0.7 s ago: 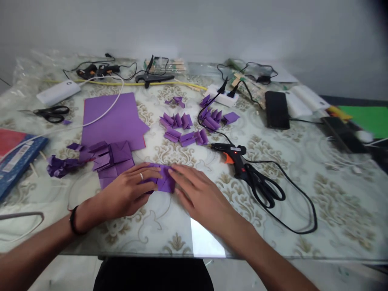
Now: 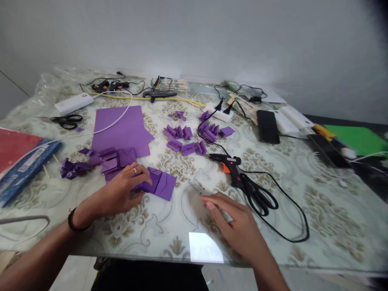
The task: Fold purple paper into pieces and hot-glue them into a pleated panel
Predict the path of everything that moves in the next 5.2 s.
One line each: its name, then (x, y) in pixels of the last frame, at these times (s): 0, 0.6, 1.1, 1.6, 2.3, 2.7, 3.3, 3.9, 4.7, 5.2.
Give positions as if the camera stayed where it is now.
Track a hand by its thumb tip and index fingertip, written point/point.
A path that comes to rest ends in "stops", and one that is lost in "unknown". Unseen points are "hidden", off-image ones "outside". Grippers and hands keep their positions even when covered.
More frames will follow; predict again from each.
folded purple paper piece: (156, 183) (170, 208) (156, 210) (158, 209) (158, 210) (164, 210) (169, 212) (166, 215) stops
black glue gun with orange trigger: (229, 164) (229, 163) (225, 174) (213, 189) (192, 204) (193, 203) (199, 203) (196, 207) (197, 208) (199, 205)
left hand: (142, 188)/(151, 186) (152, 191)/(160, 198) (155, 201)/(154, 180) (154, 201)/(161, 191) (158, 198)/(160, 205) (156, 198)/(157, 203) (161, 200)/(164, 198) (166, 201)/(164, 198) stops
right hand: (209, 200)/(199, 200) (230, 176)/(239, 169) (216, 190)/(215, 186) (201, 199)/(201, 199) (187, 211)/(194, 216) (190, 211)/(197, 217) (196, 210)/(205, 216) (195, 215)/(205, 219) (198, 213)/(206, 218) (201, 211)/(209, 215)

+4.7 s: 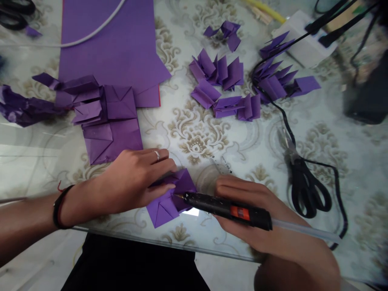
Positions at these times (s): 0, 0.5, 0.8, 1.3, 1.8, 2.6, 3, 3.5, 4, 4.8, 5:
folded purple paper piece: (170, 198) (170, 198) (171, 198) (172, 199) (173, 199) (174, 197) (173, 195) (172, 202) (171, 213) stops
black glue gun with orange trigger: (228, 210) (232, 207) (233, 203) (234, 197) (233, 191) (229, 189) (279, 182) (278, 143) stops
left hand: (172, 181)/(170, 175) (174, 181)/(171, 175) (175, 182)/(170, 174) (175, 181)/(171, 174) (173, 181)/(177, 171) (172, 179)/(174, 169) (173, 181)/(172, 171) (168, 196)/(180, 180) (162, 190)/(181, 198) (164, 215)/(172, 211) (164, 215)/(171, 210)
right hand: (218, 205)/(235, 220) (224, 204)/(240, 218) (227, 201)/(241, 215) (218, 195)/(233, 208) (220, 190)/(232, 205) (209, 188)/(220, 199) (235, 178)/(243, 182) (279, 150)/(280, 147) (195, 214)/(183, 204) (196, 211)/(179, 203) (194, 211)/(177, 202)

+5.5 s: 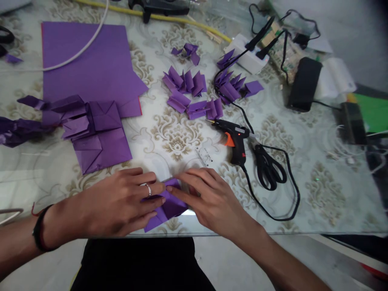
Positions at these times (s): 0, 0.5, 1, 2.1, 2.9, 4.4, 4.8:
folded purple paper piece: (163, 205) (163, 205) (153, 191) (149, 190) (148, 163) (154, 164) (154, 164)
black glue gun with orange trigger: (234, 135) (234, 135) (234, 135) (234, 135) (234, 135) (213, 195) (196, 189)
left hand: (155, 213)/(161, 206) (154, 208)/(163, 206) (151, 178)/(157, 181) (71, 123)/(70, 162) (142, 176)/(151, 186) (143, 176)/(148, 187) (144, 177)/(146, 186)
right hand: (189, 188)/(169, 187) (193, 185)/(173, 178) (191, 190)/(164, 182) (166, 203)/(161, 199) (196, 189)/(184, 181) (186, 191)/(196, 200) (182, 187)/(186, 193)

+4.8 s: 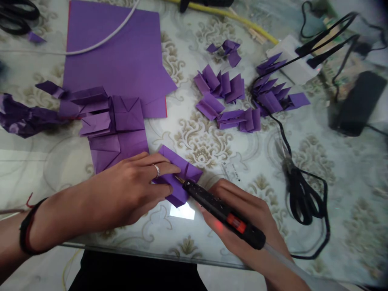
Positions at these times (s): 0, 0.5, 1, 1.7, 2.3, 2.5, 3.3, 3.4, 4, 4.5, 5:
black glue gun with orange trigger: (224, 214) (220, 212) (219, 212) (225, 217) (228, 224) (229, 227) (234, 236) (234, 236) (221, 187) (292, 157) (277, 153)
left hand: (165, 191)/(163, 200) (163, 190)/(159, 202) (162, 190)/(159, 201) (160, 189)/(163, 198) (161, 189)/(163, 198) (162, 190)/(162, 198) (163, 189)/(162, 198) (161, 190)/(162, 199) (163, 189)/(166, 195) (172, 191)/(176, 185) (176, 184)/(188, 177)
right hand: (205, 207)/(210, 217) (207, 208)/(215, 218) (206, 208)/(217, 219) (210, 212)/(223, 226) (212, 218)/(225, 231) (212, 217)/(224, 232) (221, 227)/(236, 246) (225, 231)/(236, 247) (211, 206)/(207, 202) (281, 160)/(272, 175) (215, 201)/(204, 194)

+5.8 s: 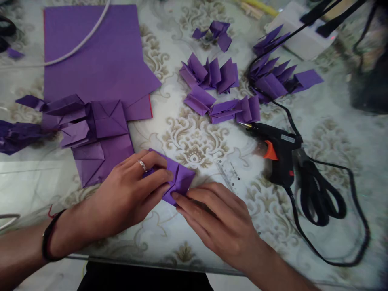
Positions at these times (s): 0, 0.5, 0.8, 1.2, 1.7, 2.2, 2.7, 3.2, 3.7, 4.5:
folded purple paper piece: (170, 177) (166, 175) (164, 176) (164, 176) (164, 175) (163, 174) (164, 176) (159, 181) (165, 194) (150, 229)
left hand: (170, 183)/(171, 185) (156, 201)/(168, 195) (146, 209)/(165, 196) (145, 211)/(164, 196) (141, 205)/(163, 200) (141, 203)/(164, 200) (152, 203)/(167, 194) (139, 177)/(155, 150) (149, 198)/(172, 173) (140, 240)/(146, 210)
right hand: (182, 205)/(173, 196) (179, 204)/(171, 188) (178, 206)/(170, 186) (183, 213)/(169, 194) (179, 221)/(168, 196) (181, 221)/(169, 198) (173, 219)/(165, 198) (177, 189)/(177, 166) (182, 200)/(179, 189) (246, 230)/(251, 251)

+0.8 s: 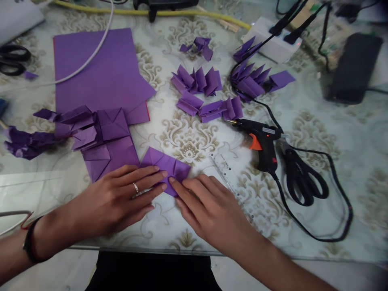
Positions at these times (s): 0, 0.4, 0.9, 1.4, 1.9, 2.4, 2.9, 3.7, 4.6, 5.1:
folded purple paper piece: (164, 171) (164, 172) (164, 171) (164, 170) (164, 172) (160, 175) (165, 186) (155, 218) (155, 209) (155, 209)
black glue gun with orange trigger: (263, 138) (263, 138) (263, 138) (263, 138) (263, 138) (263, 138) (263, 138) (263, 138) (252, 135) (279, 139)
pleated purple paper panel: (107, 141) (107, 141) (107, 141) (107, 141) (107, 141) (107, 141) (107, 141) (107, 141) (107, 148) (121, 152)
left hand: (150, 200)/(166, 188) (149, 202)/(165, 188) (145, 198)/(164, 192) (145, 196)/(165, 192) (155, 194)/(167, 186) (143, 171)/(155, 147) (152, 189)/(170, 164) (146, 225)/(150, 200) (102, 155)/(101, 128) (119, 163)/(120, 132)
right hand: (178, 196)/(170, 179) (183, 203)/(170, 187) (180, 209)/(169, 188) (181, 209)/(170, 190) (174, 208)/(166, 190) (176, 181)/(174, 160) (180, 188)/(177, 179) (226, 198)/(238, 222) (256, 151)/(264, 153) (271, 159)/(271, 159)

